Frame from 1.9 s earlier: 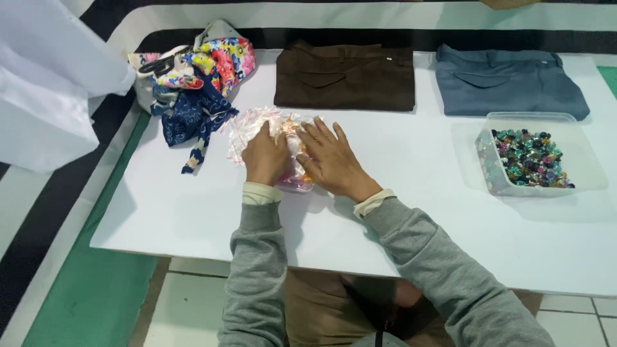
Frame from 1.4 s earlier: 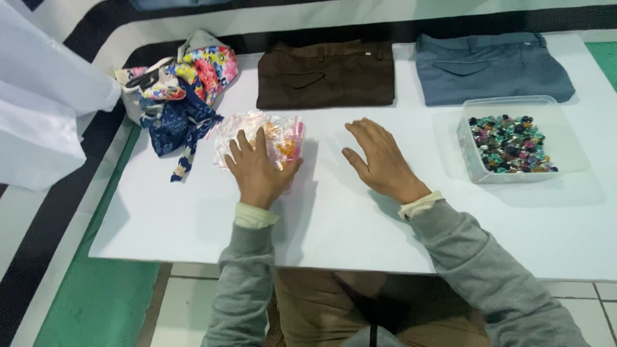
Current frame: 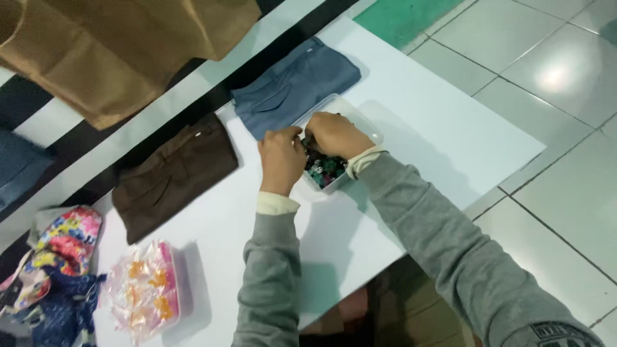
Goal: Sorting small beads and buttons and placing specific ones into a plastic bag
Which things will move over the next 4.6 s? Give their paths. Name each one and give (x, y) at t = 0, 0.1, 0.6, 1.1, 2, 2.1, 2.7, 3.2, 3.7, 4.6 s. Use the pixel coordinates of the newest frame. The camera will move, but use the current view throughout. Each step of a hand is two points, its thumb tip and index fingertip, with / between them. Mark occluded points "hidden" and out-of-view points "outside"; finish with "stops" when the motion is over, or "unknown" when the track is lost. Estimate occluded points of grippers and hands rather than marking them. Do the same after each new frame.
left hand: (296, 141)/(300, 134) (295, 143)/(300, 137) (303, 139)/(302, 129) (315, 149)/(309, 142) (287, 129)/(290, 119) (293, 130)/(292, 118) (291, 135)/(301, 125) (295, 134)/(304, 125) (299, 139)/(307, 133) (302, 142)/(308, 138)
right hand: (310, 135)/(317, 140) (319, 134)/(323, 140) (330, 119)/(323, 117) (339, 105)/(340, 113) (307, 166)/(306, 160) (310, 169)/(310, 153) (312, 150)/(313, 152) (313, 145)/(314, 142) (330, 131)/(325, 132) (328, 128)/(328, 135)

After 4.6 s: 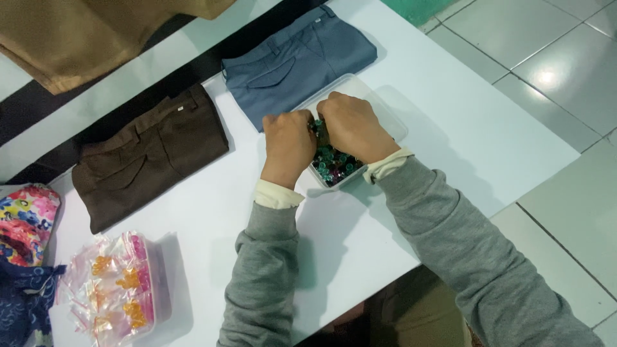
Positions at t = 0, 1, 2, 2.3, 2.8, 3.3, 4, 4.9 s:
left hand: (302, 132)/(310, 128) (208, 200)/(211, 191) (215, 196)/(211, 187) (203, 198)/(199, 185) (296, 148)/(292, 130) (313, 137)/(312, 134) (315, 131)/(320, 124) (311, 133)/(314, 130)
right hand: (334, 119)/(335, 128) (228, 202)/(224, 198) (223, 191)/(214, 178) (202, 215)/(210, 211) (307, 90)/(324, 91) (340, 128)/(333, 127) (344, 114)/(342, 117) (338, 116)/(333, 117)

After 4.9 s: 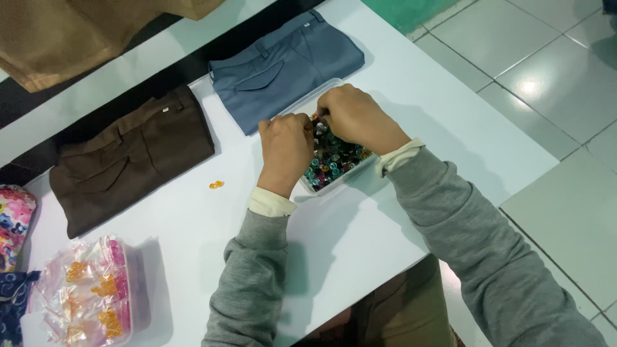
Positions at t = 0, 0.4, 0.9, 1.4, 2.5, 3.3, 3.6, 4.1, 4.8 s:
left hand: (303, 136)/(306, 133) (311, 128)/(312, 123) (316, 139)/(321, 120) (318, 127)/(319, 103) (303, 133)/(309, 127) (301, 146)/(306, 143) (290, 144)/(297, 142) (290, 144)/(301, 139) (305, 128)/(306, 120)
right hand: (330, 119)/(325, 120) (320, 122)/(305, 108) (333, 106)/(326, 97) (322, 103)/(313, 83) (335, 114)/(326, 119) (333, 120)/(333, 123) (322, 175)/(336, 164) (331, 123)/(328, 131) (317, 122)/(315, 117)

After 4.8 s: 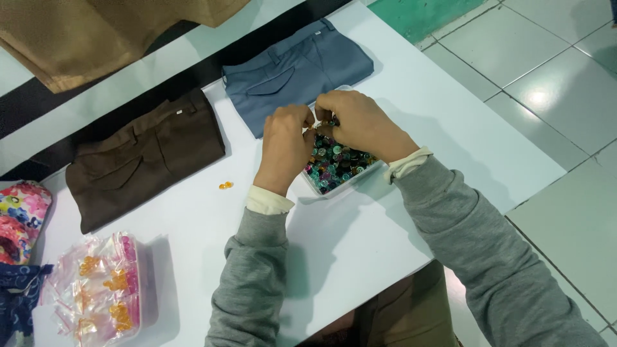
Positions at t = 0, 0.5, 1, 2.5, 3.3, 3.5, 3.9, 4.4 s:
orange button: hidden (257, 174) (227, 202) (226, 197) stops
orange button: hidden hidden (250, 208) (230, 193) stops
left hand: (310, 132)/(311, 125) (255, 173)/(249, 178) (222, 212)/(214, 209) (211, 210)/(207, 195) (226, 212)/(225, 229) (231, 209)/(234, 215) (299, 166)/(303, 159) (311, 146)/(321, 142)
right hand: (323, 127)/(321, 122) (302, 124)/(313, 122) (224, 229)/(229, 223) (225, 202)/(216, 192) (213, 204)/(230, 200) (301, 111)/(306, 123) (340, 143)/(345, 146) (356, 132)/(346, 127)

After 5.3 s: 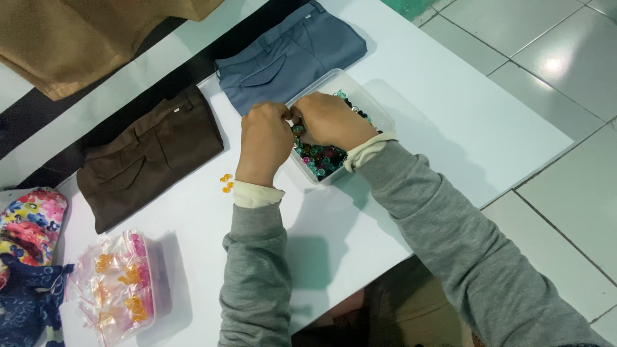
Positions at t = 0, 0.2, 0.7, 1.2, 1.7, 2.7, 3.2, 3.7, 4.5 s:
left hand: (281, 120)/(292, 120) (279, 119)/(290, 116) (281, 119)/(292, 116) (294, 120)/(298, 106) (297, 120)/(300, 114) (291, 128)/(302, 128) (302, 116)/(306, 110) (302, 107)/(309, 100) (298, 113)/(296, 107)
right hand: (301, 136)/(301, 122) (318, 116)/(323, 117) (308, 125)/(311, 128) (306, 109)/(301, 98) (322, 114)/(314, 109) (338, 114)/(335, 121) (327, 107)/(317, 110) (306, 96)/(312, 108) (332, 111)/(326, 113)

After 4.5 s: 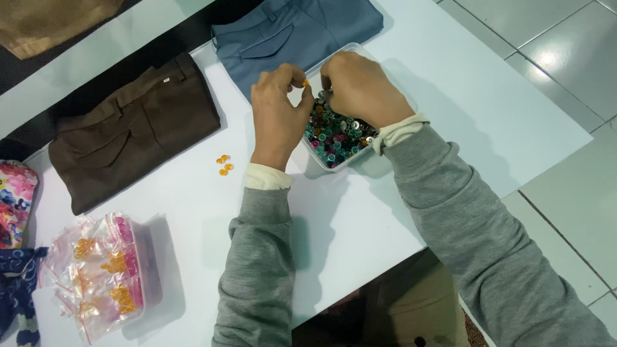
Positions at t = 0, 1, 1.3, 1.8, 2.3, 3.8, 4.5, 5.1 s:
orange button: (306, 83) (292, 82) (271, 128) (224, 190) (223, 186) hidden (229, 175) (229, 175)
left hand: (305, 93)/(305, 86) (295, 88)/(292, 83) (272, 132)/(269, 134) (229, 199)/(223, 191) (225, 191)/(219, 186) (279, 158)/(282, 157) (303, 123)/(323, 100) (313, 125)/(335, 110)
right hand: (340, 93)/(333, 95) (311, 77)/(306, 76) (282, 85)/(277, 81) (236, 184)/(229, 184) (232, 183)/(226, 179) (383, 83)/(408, 87) (345, 112)/(339, 109) (355, 114)/(338, 110)

